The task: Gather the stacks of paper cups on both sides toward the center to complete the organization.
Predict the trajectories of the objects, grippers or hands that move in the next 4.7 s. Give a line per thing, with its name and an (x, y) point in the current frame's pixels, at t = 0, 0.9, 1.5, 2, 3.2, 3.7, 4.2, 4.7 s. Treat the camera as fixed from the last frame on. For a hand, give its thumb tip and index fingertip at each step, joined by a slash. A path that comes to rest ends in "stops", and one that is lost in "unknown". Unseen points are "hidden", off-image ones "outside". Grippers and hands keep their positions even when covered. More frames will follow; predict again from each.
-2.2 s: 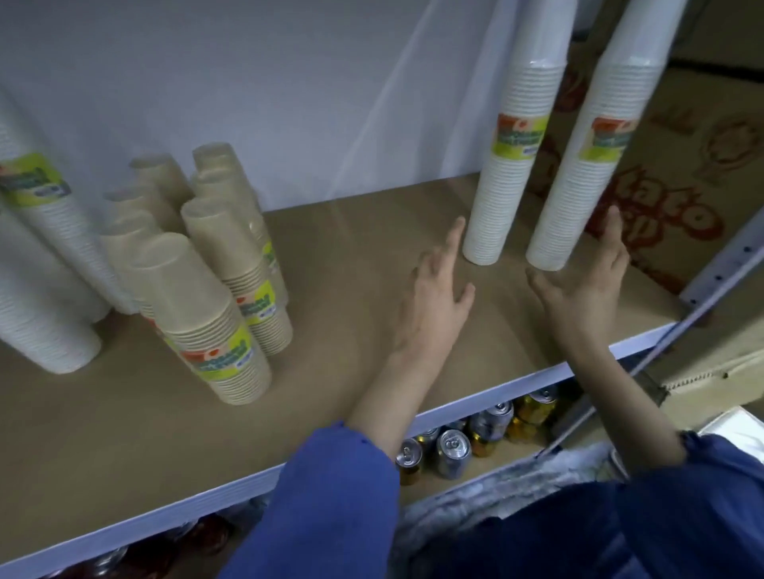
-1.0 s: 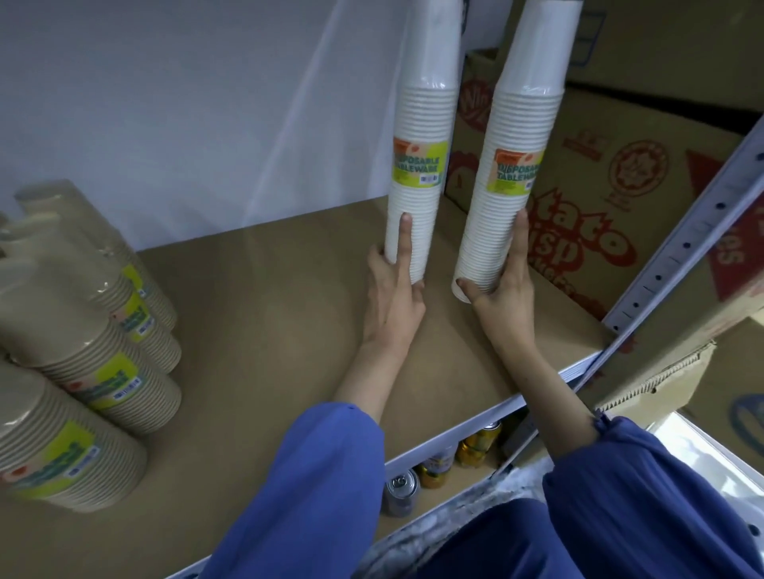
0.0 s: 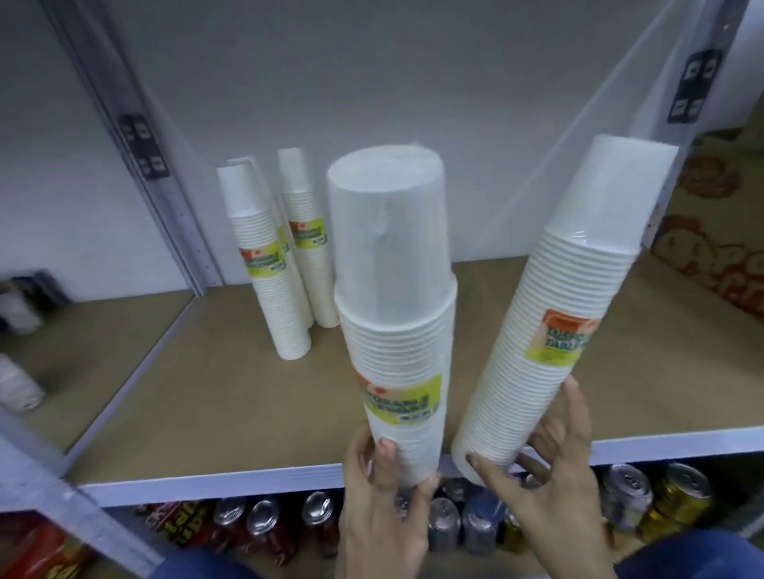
tall wrapped stack of white paper cups: (399, 358) (220, 304) (249, 293) (249, 292) (274, 285) (275, 284) (283, 279) (284, 277)
tall wrapped stack of white paper cups: (557, 325) (308, 294) (305, 270) (306, 256) (310, 246) (310, 248) (314, 247) (316, 246)
left hand: (432, 442)/(382, 385) (285, 401)/(215, 350) (291, 393)/(254, 337) (292, 392)/(249, 340) (310, 383)/(270, 328) (311, 389)/(272, 328) (313, 382)/(290, 328) (305, 382)/(270, 328)
right hand: (469, 472)/(551, 390) (308, 398)/(329, 330) (314, 364)/(321, 304) (314, 345)/(326, 286) (315, 333)/(328, 281) (306, 334)/(331, 280) (311, 334)/(335, 281) (312, 332)/(333, 280)

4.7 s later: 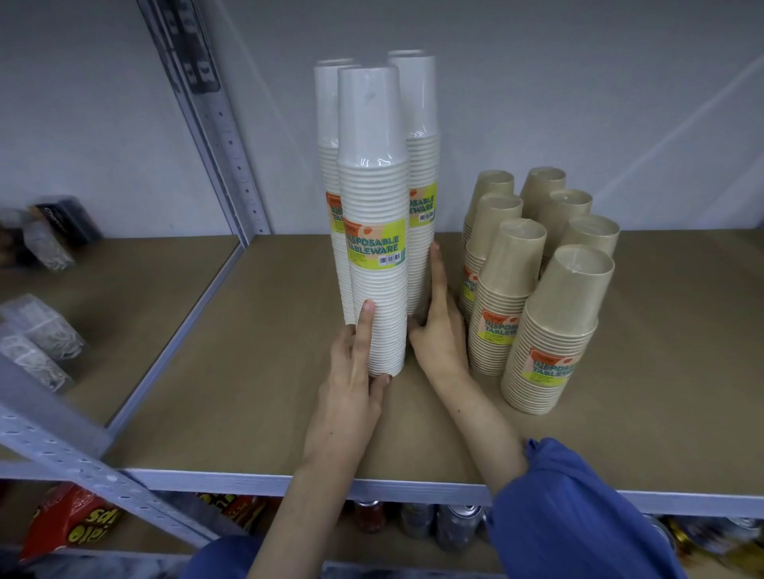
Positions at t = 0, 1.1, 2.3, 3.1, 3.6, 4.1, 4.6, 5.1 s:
tall wrapped stack of white paper cups: (375, 236) (388, 224) stops
left hand: (390, 369)/(365, 305) (401, 351)/(387, 290) (398, 349)/(379, 286) (381, 360)/(322, 302) (375, 342)/(333, 294) (367, 339)/(339, 291) stops
right hand: (393, 306)/(434, 245) (407, 310)/(442, 243) (405, 311)/(438, 245) (375, 362)/(431, 292) (373, 356)/(436, 290) (370, 355)/(427, 286) (367, 360)/(431, 290) (366, 360)/(428, 289)

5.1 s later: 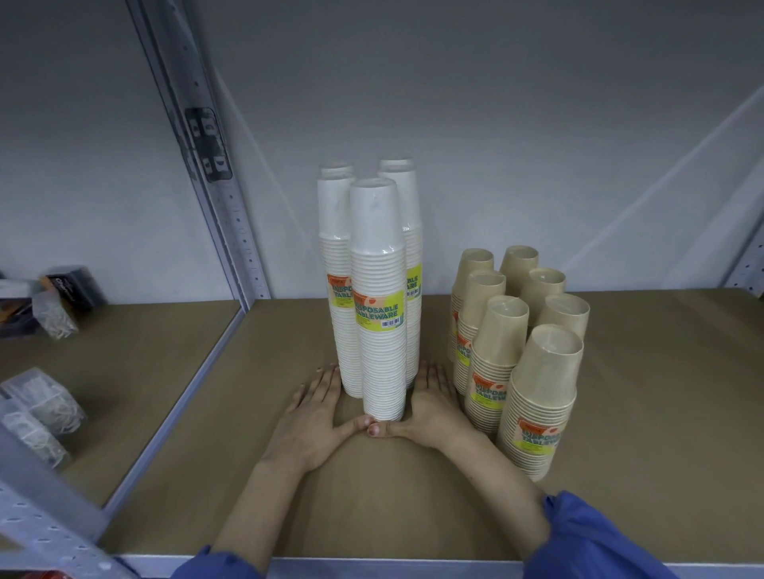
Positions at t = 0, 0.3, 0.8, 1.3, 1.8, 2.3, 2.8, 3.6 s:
left hand: (367, 410)/(336, 358) (367, 413)/(337, 367) (383, 460)/(362, 409) (462, 487)/(442, 428) (512, 483)/(451, 397) (513, 470)/(458, 385) stops
right hand: (363, 428)/(421, 353) (365, 425)/(421, 365) (388, 470)/(426, 408) (494, 542)/(490, 482) (538, 511)/(575, 419) (540, 485)/(549, 390) stops

